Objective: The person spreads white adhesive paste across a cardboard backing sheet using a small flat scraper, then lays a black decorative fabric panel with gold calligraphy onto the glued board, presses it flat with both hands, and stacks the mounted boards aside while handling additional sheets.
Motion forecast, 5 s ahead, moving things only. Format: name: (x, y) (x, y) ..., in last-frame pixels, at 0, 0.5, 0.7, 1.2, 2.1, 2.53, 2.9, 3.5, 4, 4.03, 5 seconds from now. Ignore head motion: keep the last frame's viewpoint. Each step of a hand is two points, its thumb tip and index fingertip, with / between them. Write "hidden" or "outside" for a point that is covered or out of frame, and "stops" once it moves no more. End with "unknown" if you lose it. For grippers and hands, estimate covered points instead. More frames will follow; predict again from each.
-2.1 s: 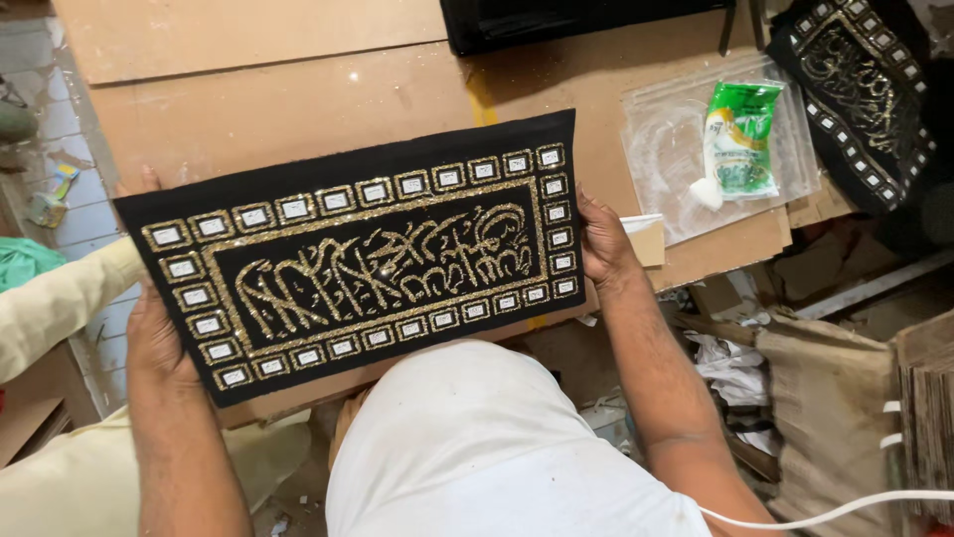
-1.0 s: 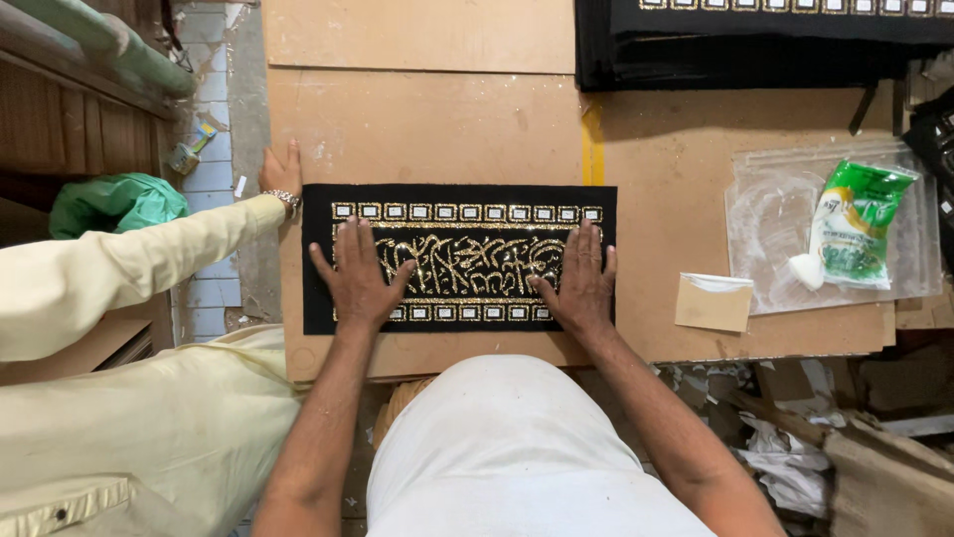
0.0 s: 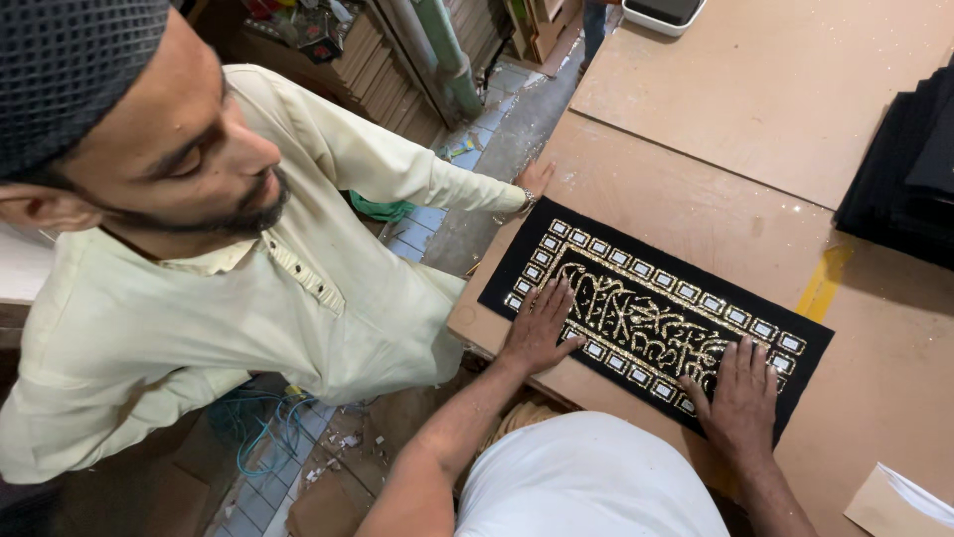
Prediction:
black fabric panel with gold calligraphy: (653, 324) (639, 393) (638, 398) (657, 404) outside outside stops
left hand: (582, 338)/(566, 287) (574, 436)/(548, 359) (578, 425)/(512, 379) (597, 436)/(604, 431) outside outside (717, 349)/(728, 375) outside outside outside outside
right hand: (685, 380)/(737, 344) (671, 507)/(713, 439) (679, 508)/(708, 440) outside/(823, 492) outside outside outside outside outside outside outside

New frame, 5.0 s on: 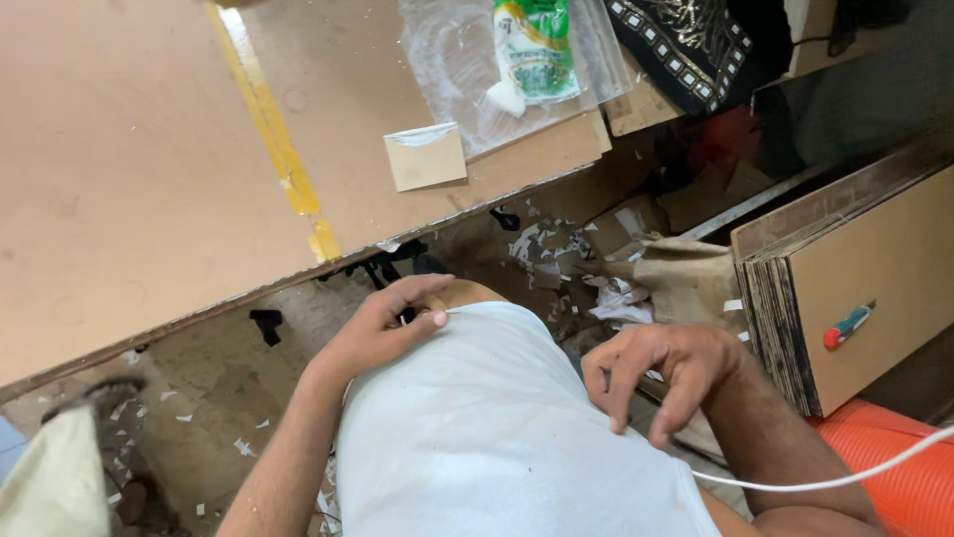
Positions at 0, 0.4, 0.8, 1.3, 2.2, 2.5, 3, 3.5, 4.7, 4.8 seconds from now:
left hand: (442, 322)/(446, 282) (631, 307)/(644, 297) (620, 236)/(622, 228) (428, 189)/(413, 179) (318, 384)/(318, 379) (265, 452)/(270, 442) outside outside outside outside
right hand: (664, 448)/(623, 431) (833, 383)/(806, 383) outside/(880, 301) (497, 157)/(490, 166) (426, 227)/(429, 237) (397, 263)/(398, 275) (354, 326)/(343, 320) outside (60, 252)/(53, 392) (105, 199)/(93, 337)

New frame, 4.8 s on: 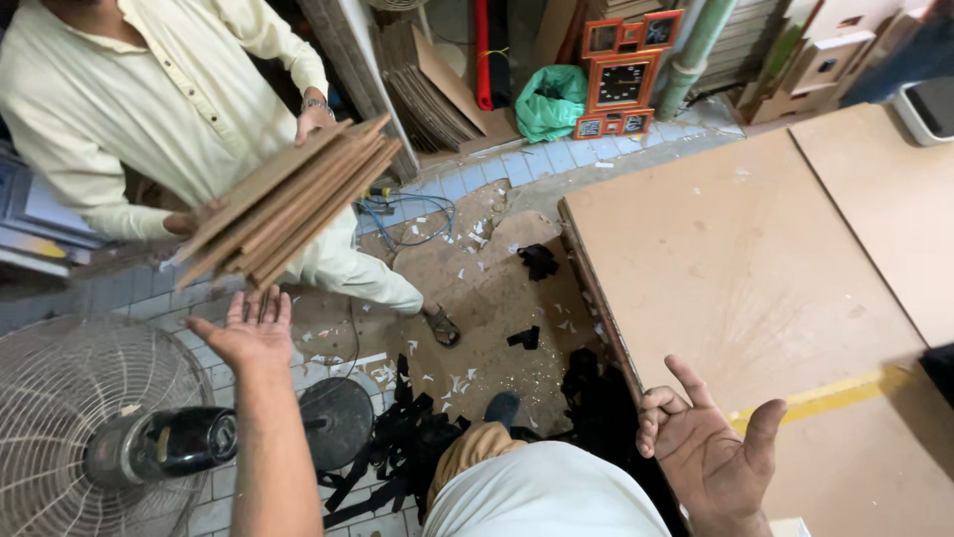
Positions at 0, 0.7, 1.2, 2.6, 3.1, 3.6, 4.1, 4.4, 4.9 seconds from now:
stack of brown backing sheets: (291, 201) (291, 201) (551, 239) (814, 212) (843, 221) (834, 237) stops
single brown backing sheet: hidden hidden hidden hidden hidden (703, 259) (673, 294) (677, 351) (718, 394)
left hand: (177, 320)/(239, 289) (495, 313)/(496, 326) (486, 163)/(460, 141) (819, 76)/(796, 81) (845, 102)/(832, 85) (662, 165)/(651, 156) (642, 229)/(648, 215) (646, 300)/(632, 251) (662, 473)/(700, 428)
right hand: (789, 405)/(663, 363) (746, 335)/(703, 308) (704, 279)/(716, 256) outside (952, 273)/outside (785, 414)/(817, 416) outside outside outside

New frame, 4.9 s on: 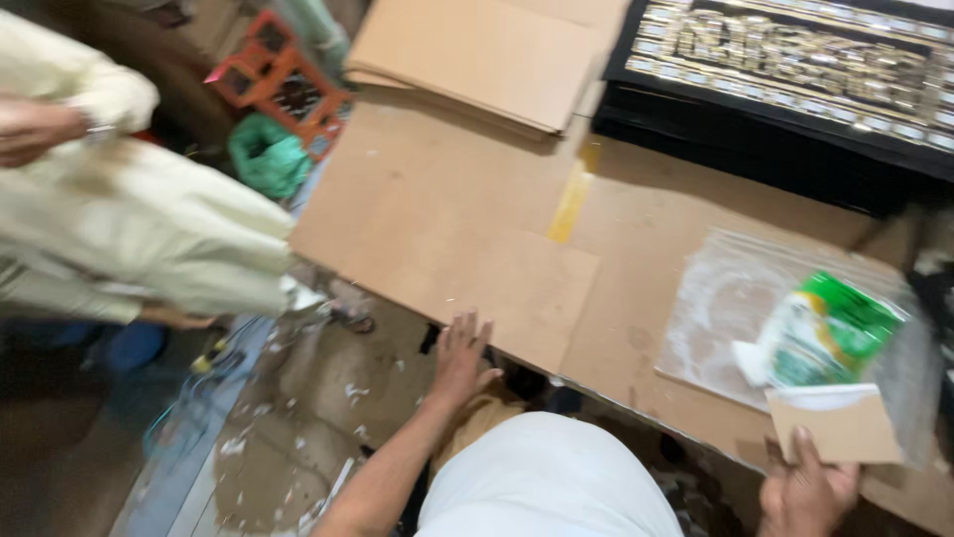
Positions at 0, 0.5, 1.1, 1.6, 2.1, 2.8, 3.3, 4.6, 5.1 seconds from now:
single brown backing sheet: (480, 283) (472, 281) (477, 300) (475, 291) (466, 290) (460, 299) (455, 310) (427, 252) (435, 253)
small flat tan scraper card: (832, 424) (794, 400) (760, 431) (743, 397) (631, 391) (396, 320) (394, 332) (394, 363) (394, 355)
left hand: (499, 372)/(489, 319) (493, 355)/(494, 319) (499, 358)/(503, 342) (500, 362)/(504, 341) (422, 281)/(423, 264) (363, 274)/(375, 238) (364, 277)/(375, 240) (370, 296)/(392, 260) (371, 297)/(396, 262)
right hand: (800, 434)/(840, 420) (789, 435)/(795, 422) (773, 472)/(776, 439) (756, 432)/(753, 401) (644, 415)/(634, 399) (401, 351)/(398, 327) (389, 341)/(395, 333) (394, 387)/(395, 364) (384, 380)/(385, 376)

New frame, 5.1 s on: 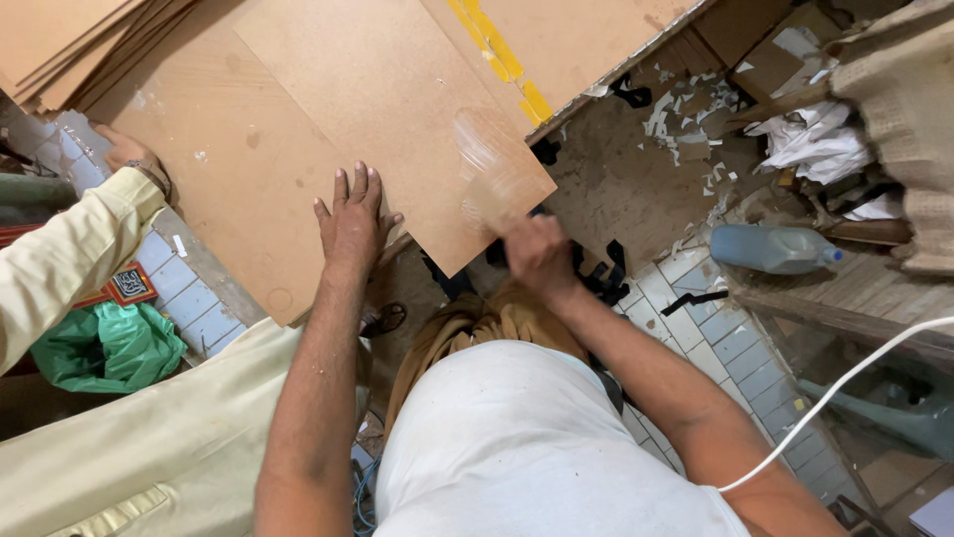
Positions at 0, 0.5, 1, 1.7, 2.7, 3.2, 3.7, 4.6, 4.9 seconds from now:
single brown backing sheet: (391, 104) (396, 98) (442, 109) (466, 95) (458, 100) (453, 99) (459, 93) (464, 98) (392, 104)
small flat tan scraper card: (493, 206) (435, 227) (586, 147) outside (415, 233) (453, 149) (393, 209) (449, 217) (519, 177)
left hand: (401, 217)/(374, 165) (384, 207)/(369, 161) (453, 219)/(442, 179) (384, 200)/(350, 163) (384, 224)/(322, 143) (357, 195)/(321, 139) (352, 193)/(325, 142) (352, 198)/(316, 149) (388, 238)/(379, 250)
right hand: (514, 231)/(508, 230) (465, 234)/(455, 234) (604, 152)/(589, 150) (626, 4)/outside (456, 245)/(448, 238) (480, 161)/(482, 167) (407, 216)/(409, 212) (468, 224)/(457, 220) (533, 193)/(526, 184)

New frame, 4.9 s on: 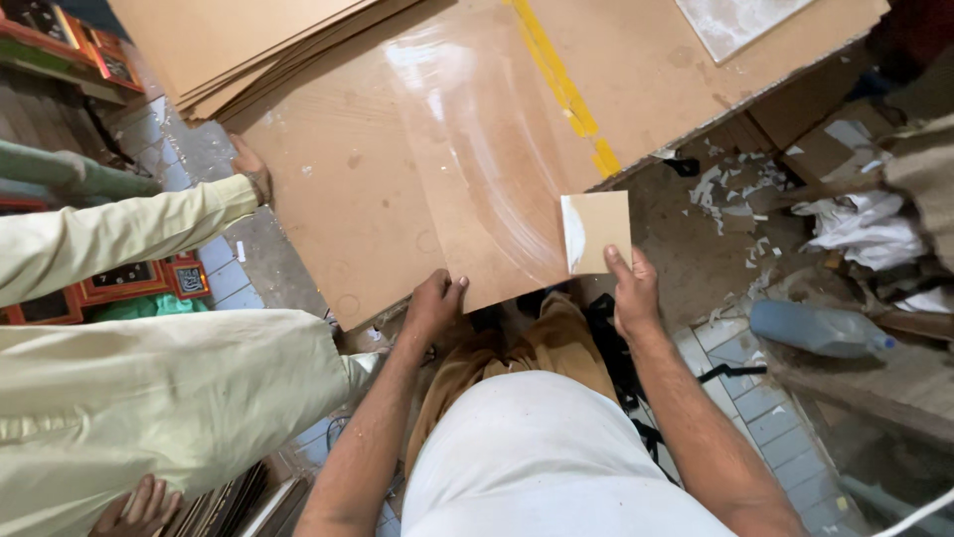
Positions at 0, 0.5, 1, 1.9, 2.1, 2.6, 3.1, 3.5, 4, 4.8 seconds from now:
single brown backing sheet: (489, 157) (476, 129) (474, 127) (483, 146) (527, 180) (527, 156) (527, 150) (528, 143) (528, 139) (540, 132)
small flat tan scraper card: (596, 233) (561, 236) (580, 214) (622, 218) (671, 187) (657, 91) (655, 93) (610, 74) (546, 193) (649, 87)
left hand: (466, 272)/(454, 282) (473, 247)/(457, 198) (475, 246)/(456, 198) (491, 259)/(495, 213) (517, 256)/(480, 203) (490, 262)/(426, 221) (492, 258)/(428, 217) (489, 257)/(426, 216) (485, 254)/(422, 213) (486, 239)/(404, 214)
right hand: (609, 248)/(601, 240) (583, 249)/(566, 229) (581, 244)/(576, 236) (638, 226)/(631, 218) (687, 193)/(674, 189) (679, 102)/(677, 83) (674, 115)/(675, 117) (610, 97)/(614, 98) (580, 199)/(568, 193) (665, 87)/(655, 89)

